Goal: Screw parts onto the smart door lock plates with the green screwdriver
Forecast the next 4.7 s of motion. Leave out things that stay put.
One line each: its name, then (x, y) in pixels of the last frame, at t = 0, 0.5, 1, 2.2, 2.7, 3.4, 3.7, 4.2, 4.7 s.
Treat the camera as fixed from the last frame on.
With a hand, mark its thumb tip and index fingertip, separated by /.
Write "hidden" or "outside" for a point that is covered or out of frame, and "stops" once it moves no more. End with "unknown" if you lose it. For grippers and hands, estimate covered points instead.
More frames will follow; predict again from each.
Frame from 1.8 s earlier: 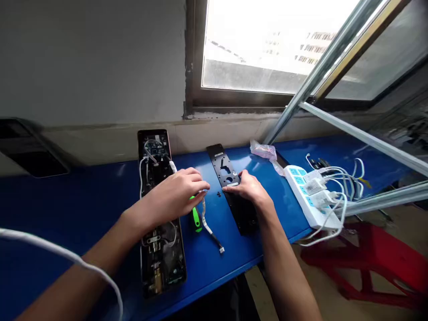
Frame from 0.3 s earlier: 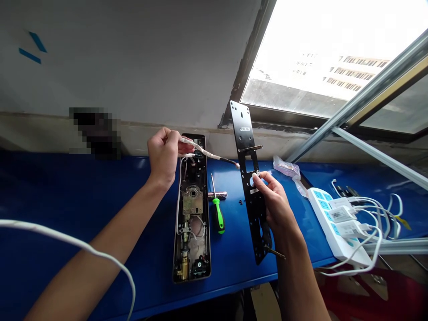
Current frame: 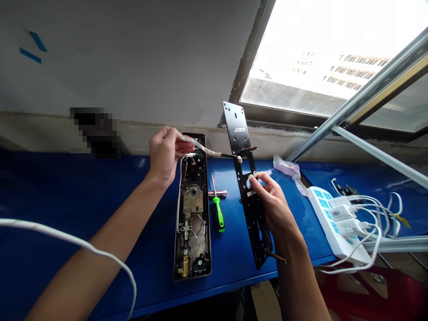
black metal lock back plate: (247, 183) (239, 182) (228, 181) (203, 187) (193, 187) (193, 199) (193, 202) stops
white wrapped lock cable: (206, 151) (203, 154) (226, 170) (239, 187) (240, 191) (226, 202) stops
left hand: (181, 134)/(180, 141) (186, 135)/(182, 142) (202, 137)/(195, 145) (192, 132)/(193, 151) (198, 157)/(185, 163) (196, 167)/(187, 173) (194, 177)/(180, 175) (189, 177)/(171, 173) (191, 171)/(188, 172)
right hand: (250, 177)/(253, 183) (243, 176)/(246, 183) (234, 178)/(238, 186) (206, 170)/(209, 172) (198, 169)/(212, 154) (195, 174)/(198, 175) (195, 175)/(198, 178) (195, 178)/(196, 180) (196, 178)/(198, 180)

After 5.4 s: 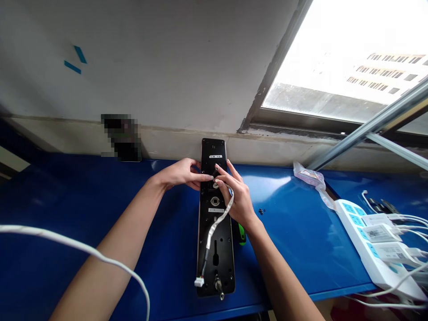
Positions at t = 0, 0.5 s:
white wrapped lock cable: (223, 217) (232, 219)
right hand: (219, 183)/(213, 183) (217, 188)/(220, 173)

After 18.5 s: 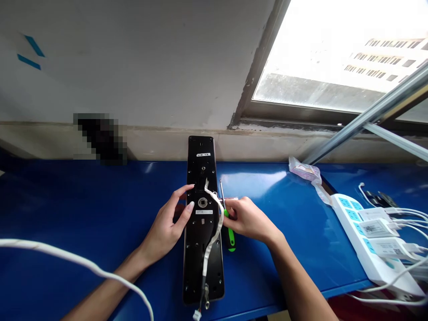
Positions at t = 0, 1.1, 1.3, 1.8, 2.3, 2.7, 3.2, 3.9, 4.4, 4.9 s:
green screwdriver: (228, 223) (310, 190) (304, 191) (302, 190) (300, 190) (300, 192) (294, 193) (274, 144) (263, 146) (261, 147)
small black screw: hidden hidden hidden hidden hidden (255, 213) (260, 215) (220, 183) (216, 182) (214, 182)
left hand: (193, 204)/(194, 187) (258, 214)/(257, 214) (250, 218)/(249, 216) (249, 220)/(252, 215) (248, 221)/(253, 215) (248, 222)/(250, 218) (251, 216)/(250, 216) (222, 198)/(227, 192) (219, 189)/(221, 187) (218, 188)/(216, 191)
right hand: (225, 219)/(237, 218) (320, 169)/(319, 177) (308, 169)/(309, 175) (304, 169)/(304, 175) (302, 169)/(302, 174) (300, 169)/(301, 174) (292, 172)/(294, 175) (290, 106)/(291, 115) (280, 111)/(283, 119) (277, 113)/(282, 120)

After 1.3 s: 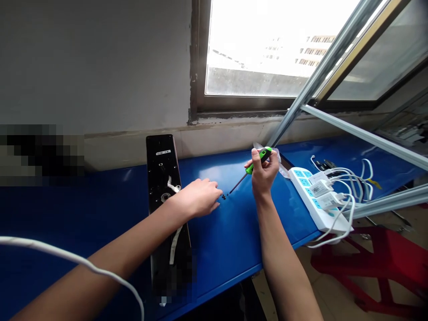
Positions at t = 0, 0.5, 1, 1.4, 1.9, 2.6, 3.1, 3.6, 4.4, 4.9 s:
green screwdriver: (251, 169) (251, 168) (249, 169) (248, 170) (242, 172) (196, 129) (190, 132) (187, 134) (161, 124) (157, 113)
small black screw: hidden hidden hidden (223, 199) (222, 199) (169, 175) (166, 175) (163, 175) (152, 173) (147, 162)
left hand: (217, 204)/(217, 203) (217, 206)/(222, 202) (216, 207)/(223, 201) (217, 208)/(220, 205) (214, 202)/(215, 202) (177, 189)/(184, 183) (173, 181)/(176, 180) (172, 180)/(173, 184) (165, 177)/(163, 183) (152, 161)/(161, 165)
right hand: (254, 149)/(258, 155) (252, 150)/(255, 156) (250, 150)/(253, 155) (248, 151)/(252, 156) (241, 154)/(246, 157) (208, 95)/(214, 103) (203, 101)/(210, 107) (200, 102)/(207, 108) (170, 131)/(189, 74) (179, 126)/(193, 55)

